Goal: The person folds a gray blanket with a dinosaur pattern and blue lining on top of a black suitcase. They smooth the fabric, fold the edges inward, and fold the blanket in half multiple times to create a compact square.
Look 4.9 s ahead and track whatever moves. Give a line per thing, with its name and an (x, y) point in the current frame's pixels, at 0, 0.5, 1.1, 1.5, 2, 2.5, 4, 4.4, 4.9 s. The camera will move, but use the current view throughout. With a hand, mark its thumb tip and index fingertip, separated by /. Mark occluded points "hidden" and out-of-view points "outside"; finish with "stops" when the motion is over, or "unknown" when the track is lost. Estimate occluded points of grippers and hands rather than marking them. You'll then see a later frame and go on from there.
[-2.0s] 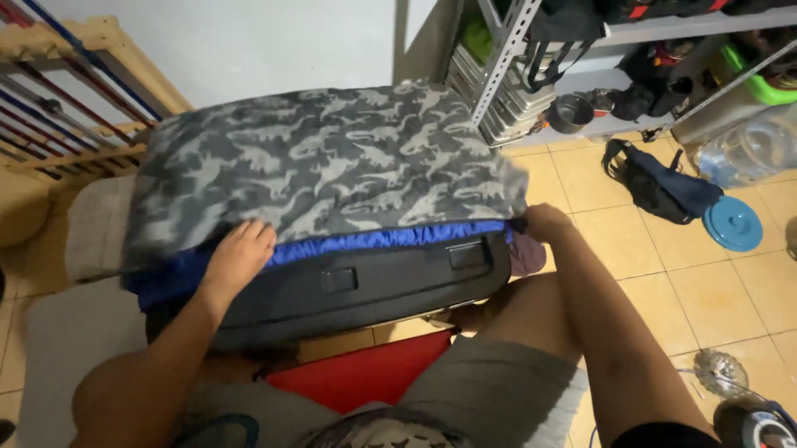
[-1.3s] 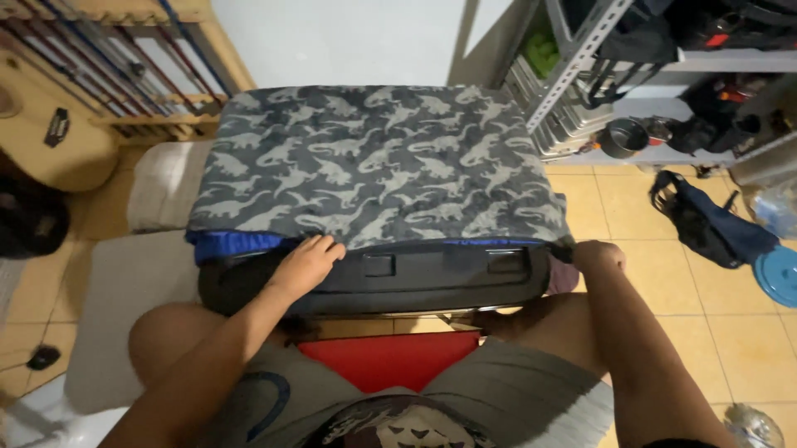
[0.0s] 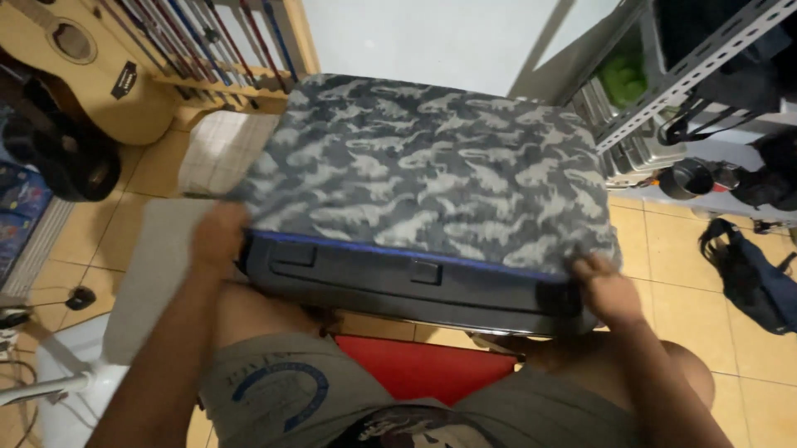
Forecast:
gray dinosaur blanket with blue lining: (430, 172) (426, 172) (390, 159) (385, 166) (386, 201) (421, 210) (461, 220) (467, 213) (477, 215)
left hand: (234, 228)/(243, 217) (231, 235)/(227, 222) (211, 205)/(200, 184) (130, 232)/(138, 225) (74, 294)/(79, 285) (279, 153)/(285, 151) (317, 304)/(306, 268) (325, 279)/(332, 239) (360, 310)/(358, 285)
right hand: (586, 285)/(580, 269) (574, 286)/(577, 279) (220, 197)/(221, 188) (212, 212)/(215, 204) (335, 311)/(322, 301) (375, 336)/(363, 318) (457, 265)/(464, 265) (569, 203)/(568, 203) (600, 273)/(608, 269)

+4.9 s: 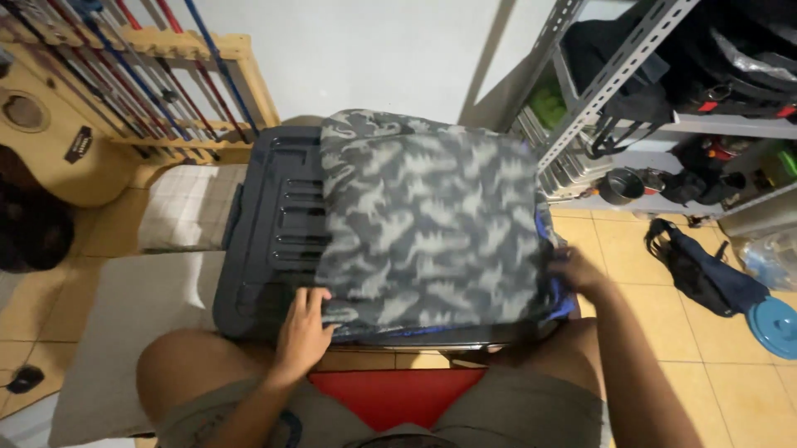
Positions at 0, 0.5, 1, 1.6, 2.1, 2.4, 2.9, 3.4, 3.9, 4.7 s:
gray dinosaur blanket with blue lining: (433, 224) (439, 205) (438, 186) (425, 209) (419, 210) (434, 207) (435, 205) (391, 209) (398, 213) (399, 209)
left hand: (333, 327)/(328, 302) (318, 212)/(321, 195) (287, 247)/(291, 214) (288, 280)/(277, 268) (299, 285)/(280, 268) (301, 284)/(289, 261) (309, 280)/(300, 257) (155, 286)/(153, 271) (297, 293)/(304, 270) (358, 290)/(361, 287)
right hand: (550, 264)/(556, 260) (569, 169)/(566, 160) (569, 189)/(581, 163) (531, 250)/(545, 241) (520, 226)/(525, 224) (575, 210)/(577, 207) (550, 252)/(562, 259) (442, 258)/(452, 264) (513, 282)/(513, 262) (580, 280)/(586, 264)

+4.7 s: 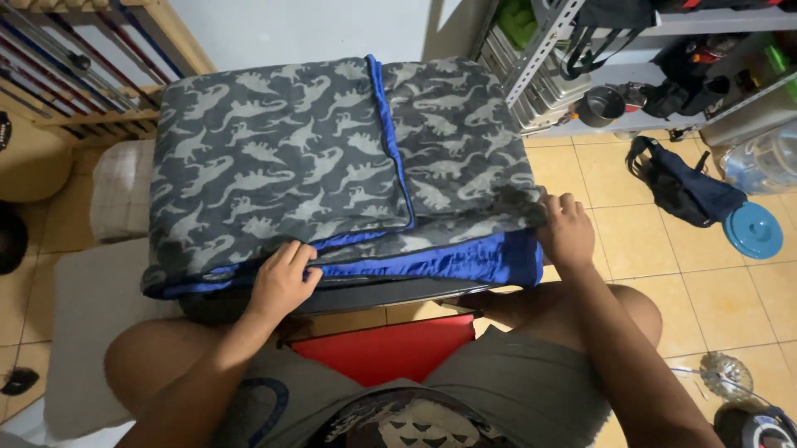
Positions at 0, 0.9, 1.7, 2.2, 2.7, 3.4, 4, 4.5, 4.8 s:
left hand: (309, 265)/(311, 262) (354, 253)/(356, 259) (352, 261)/(343, 272) (347, 286)/(347, 282) (328, 282)/(337, 269) (305, 291)/(308, 274) (282, 287)/(269, 282) (239, 265)/(217, 269) (212, 270)/(200, 301)
right hand: (547, 224)/(553, 206) (566, 194)/(559, 194) (599, 242)/(610, 230) (518, 294)/(543, 273) (582, 229)/(602, 196) (484, 201)/(498, 194) (459, 50)/(464, 35) (574, 162)/(586, 145) (541, 175)/(543, 173)

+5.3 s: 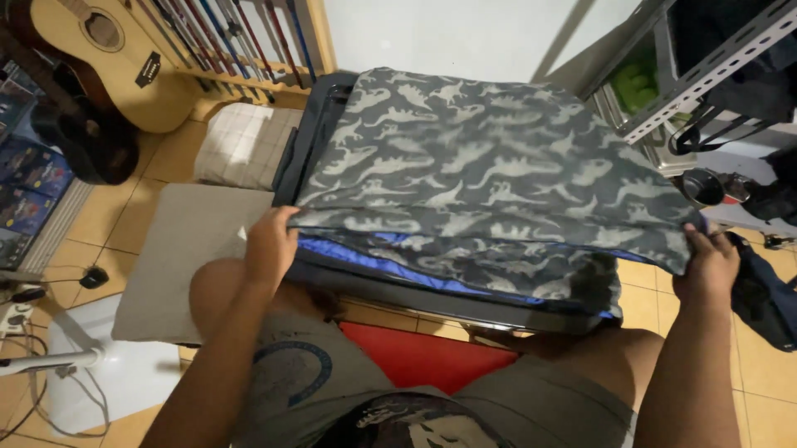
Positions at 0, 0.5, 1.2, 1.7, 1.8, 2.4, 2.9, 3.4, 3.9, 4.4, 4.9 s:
left hand: (293, 231)/(294, 211) (290, 238)/(296, 232) (307, 232)/(302, 221) (312, 242)/(313, 222) (310, 241)/(313, 226) (315, 238)/(319, 223) (316, 230)/(321, 214) (303, 239)/(306, 226) (319, 234)/(317, 226) (298, 229)/(307, 219) (302, 234)/(299, 224)
right hand: (684, 240)/(696, 244) (630, 248)/(646, 244) (627, 251)/(640, 251) (624, 253)/(637, 253) (624, 252)/(636, 253) (622, 253)/(633, 254) (619, 253)/(629, 256) (647, 218)/(657, 215) (760, 92)/outside (670, 268)/(683, 261) (626, 267)/(627, 285)

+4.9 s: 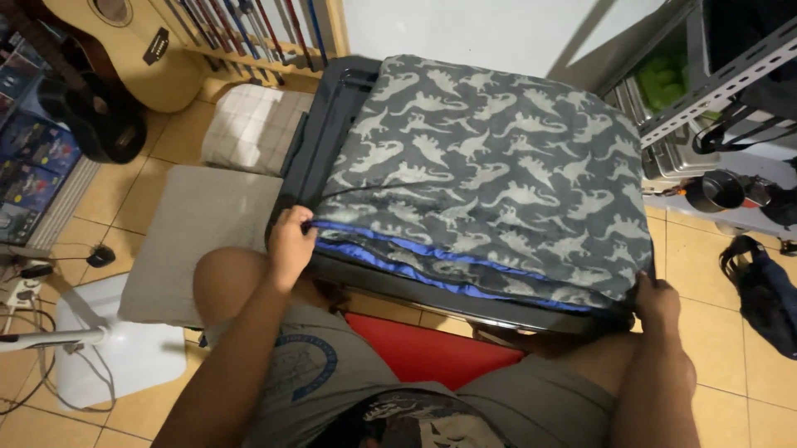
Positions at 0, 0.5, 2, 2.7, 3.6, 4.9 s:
gray dinosaur blanket with blue lining: (483, 183) (475, 183) (446, 174) (436, 172) stops
left hand: (311, 225)/(308, 215) (302, 202)/(286, 194) (475, 270)/(484, 267) (596, 259)/(633, 245) (604, 302)/(623, 287) (535, 275)/(548, 255)
right hand: (644, 272)/(643, 290) (632, 274)/(631, 285) (609, 288)/(632, 296) (599, 287)/(625, 285) (615, 295)/(613, 287) (601, 311)/(595, 300)

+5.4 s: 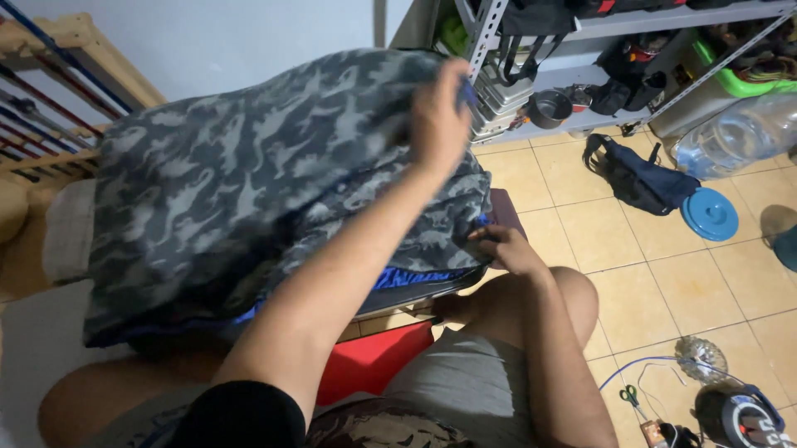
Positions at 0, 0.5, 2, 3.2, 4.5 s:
gray dinosaur blanket with blue lining: (286, 187) (287, 196) (283, 199) (285, 196) (332, 185)
left hand: (460, 111)/(464, 82) (474, 217)/(472, 201) (465, 216)/(464, 195) (464, 221)/(471, 210) (158, 308)/(132, 291)
right hand: (478, 245)/(472, 240) (488, 217)/(482, 224) (472, 222)/(471, 216) (479, 210)/(474, 220) (511, 201)/(506, 182)

